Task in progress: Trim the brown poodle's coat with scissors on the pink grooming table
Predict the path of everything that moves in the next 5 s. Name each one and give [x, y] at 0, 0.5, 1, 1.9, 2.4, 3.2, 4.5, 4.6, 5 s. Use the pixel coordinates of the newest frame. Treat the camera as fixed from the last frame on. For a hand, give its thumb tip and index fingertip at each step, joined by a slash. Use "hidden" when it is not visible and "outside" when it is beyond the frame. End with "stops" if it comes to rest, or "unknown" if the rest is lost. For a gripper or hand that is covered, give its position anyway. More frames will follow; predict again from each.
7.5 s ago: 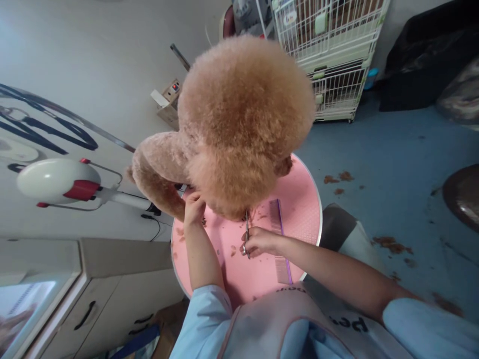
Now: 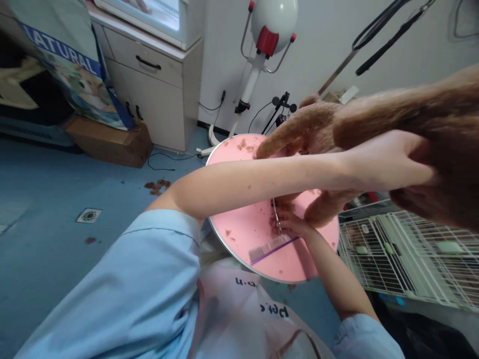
curved steel grooming scissors: [276, 215] [274, 213] [268, 214] [279, 212] [280, 196] [277, 194] [324, 223] [323, 225] [320, 223]
brown poodle: hidden hidden [401, 138] outside outside outside [415, 192] [411, 191] [410, 189]
right hand: [276, 226]/[272, 221] [271, 221]/[268, 217] [264, 222]/[263, 216] [269, 212]/[273, 208] [263, 201]/[266, 200] [260, 195]/[264, 195] [310, 233]/[313, 229] [310, 230]/[313, 227] [305, 229]/[307, 227]

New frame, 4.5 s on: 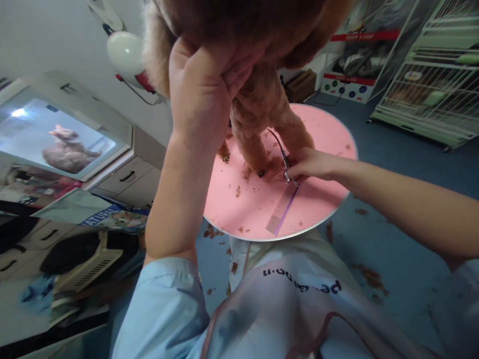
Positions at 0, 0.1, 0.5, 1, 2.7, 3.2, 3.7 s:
curved steel grooming scissors: [284, 157] [285, 159] [282, 160] [281, 159] [282, 163] [281, 186] [280, 203]
purple metal-toothed comb: [283, 207] [283, 207] [283, 207] [283, 207] [283, 207] [283, 207] [297, 196]
brown poodle: [258, 75] [256, 78] [254, 78] [250, 83] hidden hidden [223, 58]
left hand: [207, 40]/[218, 25] [211, 37]/[225, 22] [216, 38]/[226, 22] [227, 30]/[231, 31] unknown
right hand: [279, 177]/[283, 170] [278, 175]/[282, 168] [275, 178]/[278, 173] [273, 180]/[273, 175] [282, 174]/[282, 167] unknown

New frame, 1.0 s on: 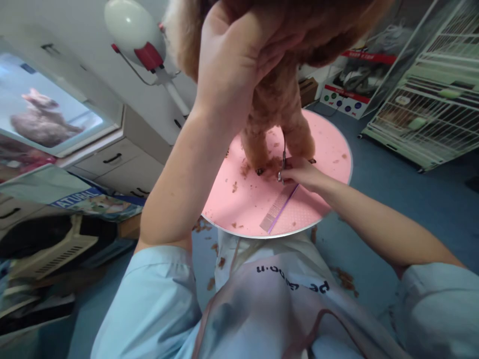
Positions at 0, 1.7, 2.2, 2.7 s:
curved steel grooming scissors: [284, 160] [286, 163] [280, 186] [276, 203]
purple metal-toothed comb: [278, 207] [278, 207] [278, 207] [293, 197]
brown poodle: [277, 75] hidden hidden [255, 43]
right hand: [274, 179]/[274, 175] [284, 175]/[284, 167] unknown

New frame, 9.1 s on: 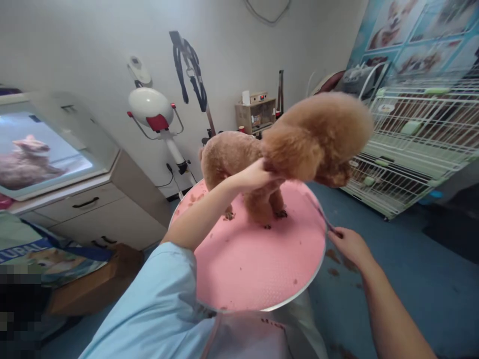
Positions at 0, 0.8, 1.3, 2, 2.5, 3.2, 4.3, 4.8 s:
curved steel grooming scissors: [335, 239] [254, 281] [255, 244] [284, 231] [294, 212] [264, 239] [275, 214] [270, 212]
purple metal-toothed comb: [320, 211] [253, 241] [261, 219] [282, 197] [282, 190] [262, 259] stops
brown poodle: [277, 155] [269, 165] [265, 159] [272, 159] [278, 160] [284, 162] [281, 157] [281, 158]
left hand: [266, 167]/[267, 164] [239, 172]/[238, 168] [242, 171]/[240, 170] [247, 174]/[245, 171] [250, 175]/[248, 173] [252, 178]/[250, 174] [250, 174]/[249, 173] [251, 174]/[250, 171]
right hand: [332, 230]/[332, 234] [262, 254]/[259, 251] [263, 240]/[261, 242] [275, 222]/[276, 224] [286, 212]/[288, 219] [272, 261]/[260, 251] [288, 229]/[269, 224] [286, 228]/[267, 224]

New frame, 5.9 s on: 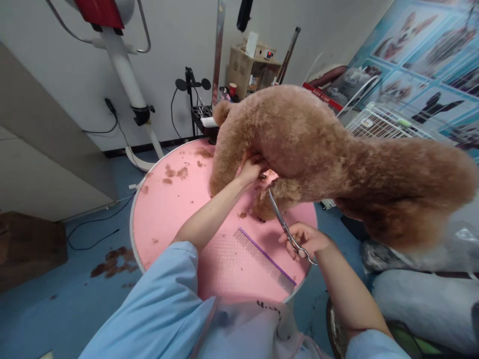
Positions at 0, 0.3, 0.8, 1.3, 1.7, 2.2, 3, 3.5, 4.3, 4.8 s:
curved steel grooming scissors: [285, 227] [283, 228] [282, 230] [277, 234] [275, 239] [270, 234] [264, 243] [287, 227] [280, 226] [276, 224]
right hand: [302, 254]/[278, 239] [300, 254]/[276, 240] [301, 253]/[275, 244] [292, 255]/[271, 245] [286, 258]/[267, 247] [283, 255]/[264, 246] [271, 265]/[258, 252] [294, 260]/[275, 235] [282, 254]/[268, 233] [280, 251]/[265, 230]

